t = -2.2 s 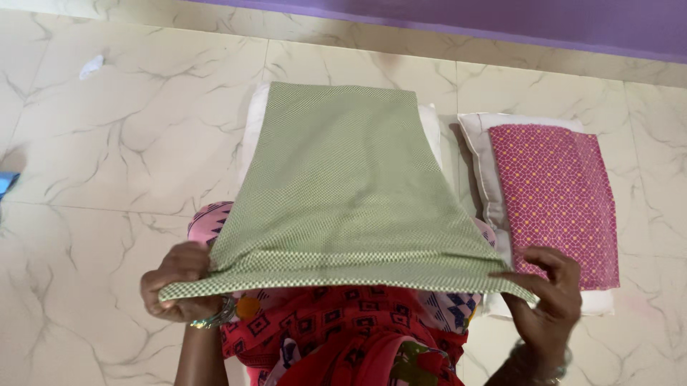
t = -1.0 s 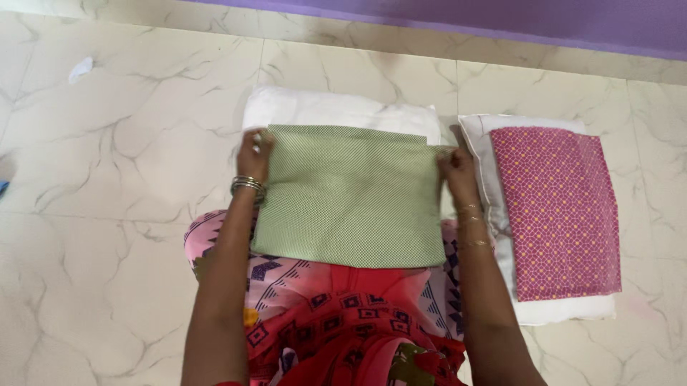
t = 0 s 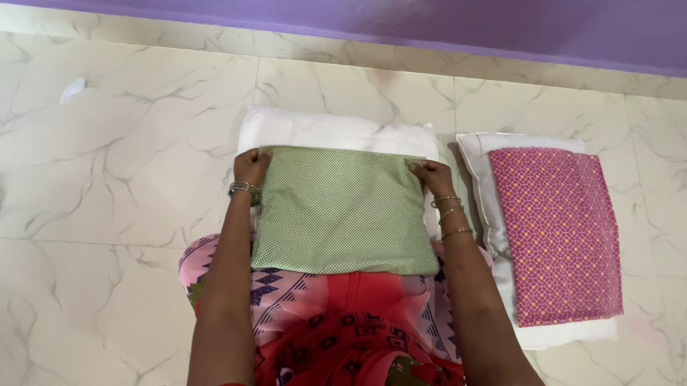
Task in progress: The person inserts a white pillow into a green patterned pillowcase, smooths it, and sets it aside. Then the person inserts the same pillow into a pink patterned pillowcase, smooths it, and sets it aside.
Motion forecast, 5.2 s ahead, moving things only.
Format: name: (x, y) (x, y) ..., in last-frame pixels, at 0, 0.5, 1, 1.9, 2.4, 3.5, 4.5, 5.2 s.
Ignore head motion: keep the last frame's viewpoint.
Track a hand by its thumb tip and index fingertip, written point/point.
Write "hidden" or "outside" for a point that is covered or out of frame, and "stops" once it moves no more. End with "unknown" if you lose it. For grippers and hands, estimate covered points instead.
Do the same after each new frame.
green checked pillowcase: (343, 210) (347, 166) (353, 201) (346, 179) (346, 186) (366, 188) (361, 182) (354, 191)
white pillow: (337, 169) (337, 169) (337, 169) (337, 169) (337, 169) (353, 186) stops
left hand: (273, 153)/(271, 158) (196, 128)/(193, 114) (222, 130)/(223, 126) (322, 184)/(312, 160) (295, 184)/(268, 165) (310, 192)/(291, 194) (279, 197)/(271, 187) (305, 203)/(281, 184)
right hand: (412, 167)/(415, 167) (499, 153)/(509, 139) (503, 157)/(505, 155) (340, 191)/(354, 166) (388, 190)/(413, 169) (429, 218)/(434, 215) (436, 228)/(446, 213) (418, 215)/(441, 190)

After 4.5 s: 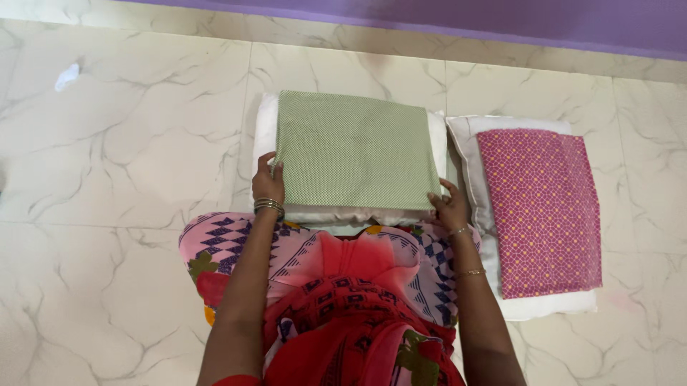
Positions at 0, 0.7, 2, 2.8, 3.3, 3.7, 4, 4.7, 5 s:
left hand: (279, 165)/(271, 157) (304, 171)/(281, 152) (337, 149)/(318, 122) (280, 162)/(253, 147) (346, 189)/(340, 160) (324, 188)/(306, 162) (306, 185)/(278, 164) (357, 163)/(359, 136) (355, 134)/(358, 112)
right hand: (429, 195)/(439, 181) (412, 181)/(434, 157) (369, 146)/(392, 126) (422, 167)/(449, 158) (338, 183)/(349, 157) (382, 188)/(409, 169) (398, 189)/(430, 176) (348, 160)/(361, 137) (351, 124)/(362, 109)

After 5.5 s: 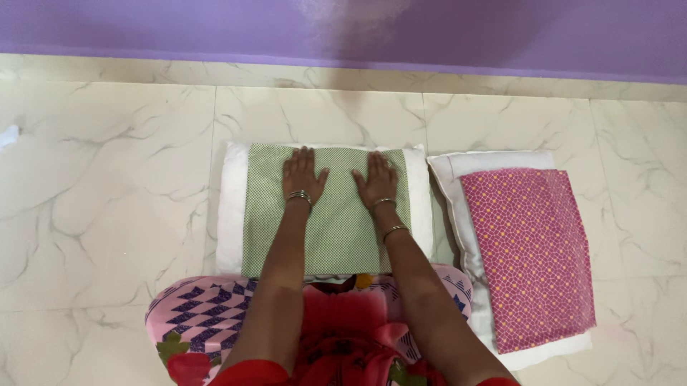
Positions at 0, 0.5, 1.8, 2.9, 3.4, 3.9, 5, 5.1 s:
green checked pillowcase: (327, 210) (327, 210) (309, 241) (481, 209) (548, 256) (549, 278) stops
white pillow: (325, 209) (325, 209) (309, 246) (464, 220) (526, 265) (534, 283) stops
pink patterned pillowcase: (528, 257) (528, 257) (528, 257) (528, 257) (528, 257) (673, 324) (526, 160) (424, 162)
white pillow: (511, 259) (511, 259) (511, 259) (511, 259) (511, 259) (648, 324) (494, 190) (404, 199)
left hand: (327, 168)/(310, 148) (285, 179)/(262, 159) (296, 288)/(263, 285) (454, 237)/(427, 195) (501, 286)/(481, 232) (433, 264)/(427, 228) (315, 231)/(326, 212) (285, 228)/(298, 212)
right hand: (353, 171)/(373, 154) (389, 188)/(416, 174) (395, 270)/(411, 243) (504, 296)/(518, 287) (506, 352)/(522, 348) (569, 340)/(621, 327) (608, 245)/(610, 232) (503, 226)/(502, 218)

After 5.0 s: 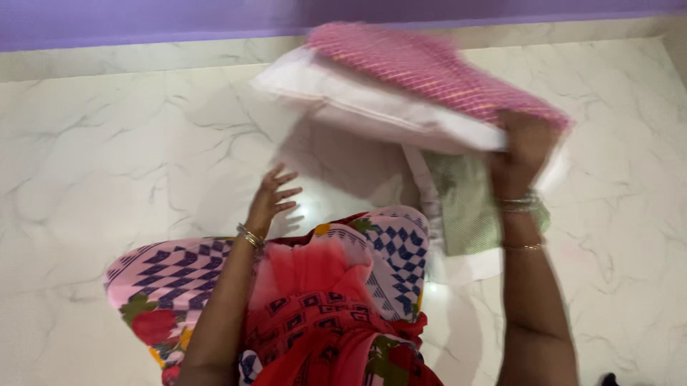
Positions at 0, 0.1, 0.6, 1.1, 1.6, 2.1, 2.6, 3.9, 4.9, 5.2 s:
pink patterned pillowcase: (429, 77) (352, 99) (282, 161) (285, 162) (287, 158) (275, 161) (262, 172) (255, 189) (271, 188) (282, 187)
white pillow: (408, 107) (337, 130) (277, 167) stops
left hand: (269, 175)/(282, 166) (242, 177)/(257, 171) (245, 227)/(243, 237) (214, 219)/(202, 209) (216, 213)/(205, 209) (193, 206)/(186, 206) (286, 216)/(276, 199) (327, 280)/(316, 237) (227, 230)/(197, 203) (234, 216)/(186, 206)
right hand: (503, 134)/(500, 121) (423, 139)/(421, 132) (350, 210)/(337, 198) (369, 188)/(391, 176) (374, 186)/(382, 173) (378, 189)/(380, 187) (338, 191)/(336, 183) (315, 252)/(308, 245) (356, 224)/(356, 202) (384, 186)/(409, 177)

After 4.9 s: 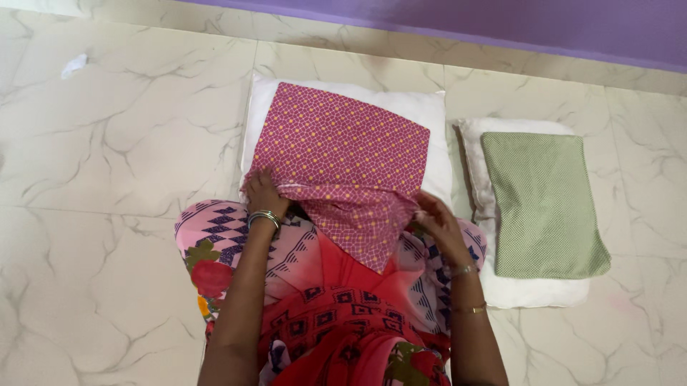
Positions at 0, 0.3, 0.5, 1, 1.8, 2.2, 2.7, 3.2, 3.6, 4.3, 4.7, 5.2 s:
pink patterned pillowcase: (340, 166) (344, 169) (348, 169) (380, 208) (327, 166) (324, 156) (322, 143) (364, 80) (345, 164) (346, 166) (341, 166) (337, 164)
white pillow: (346, 148) (346, 149) (351, 151) (404, 222) (410, 218) stops
left hand: (287, 197)/(265, 166) (297, 185)/(255, 166) (295, 184)/(257, 162) (307, 190)/(300, 167) (221, 147)/(222, 137) (283, 213)/(292, 185) (278, 189)/(287, 160) (274, 149)/(283, 136) (341, 226)/(340, 217) (353, 187)/(354, 184) (327, 155)/(330, 153) (277, 148)/(286, 133)
right hand: (419, 218)/(420, 197) (442, 190)/(467, 187) (444, 191)/(465, 172) (427, 309)/(415, 274) (443, 89)/(439, 86) (367, 161)/(377, 136) (311, 198)/(321, 183) (422, 103)/(410, 85) (421, 179)/(425, 161) (405, 195)/(398, 160) (355, 144)/(346, 135) (362, 131)/(359, 116)

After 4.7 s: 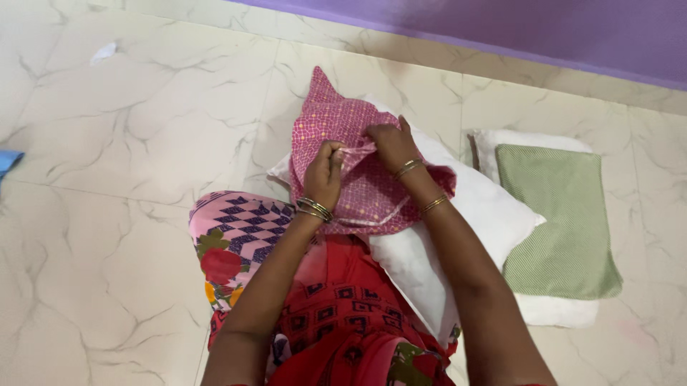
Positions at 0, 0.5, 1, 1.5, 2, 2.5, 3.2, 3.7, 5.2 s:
pink patterned pillowcase: (354, 163) (351, 160) (337, 156) (344, 128) (328, 151) (334, 148) (326, 161) (336, 156) (338, 170)
left hand: (341, 150)/(345, 149) (293, 141)/(304, 126) (267, 120)/(268, 107) (297, 181)/(300, 161) (298, 175)/(299, 159) (267, 150)/(274, 127) (285, 155)/(285, 137) (286, 178)/(283, 158) (287, 192)/(285, 175)
right hand: (369, 142)/(361, 133) (378, 129)/(377, 114) (391, 119)/(388, 121) (404, 164)/(411, 140) (397, 137)/(386, 129) (387, 116)/(378, 101) (367, 140)/(360, 123) (388, 119)/(386, 116) (390, 152)/(394, 140)

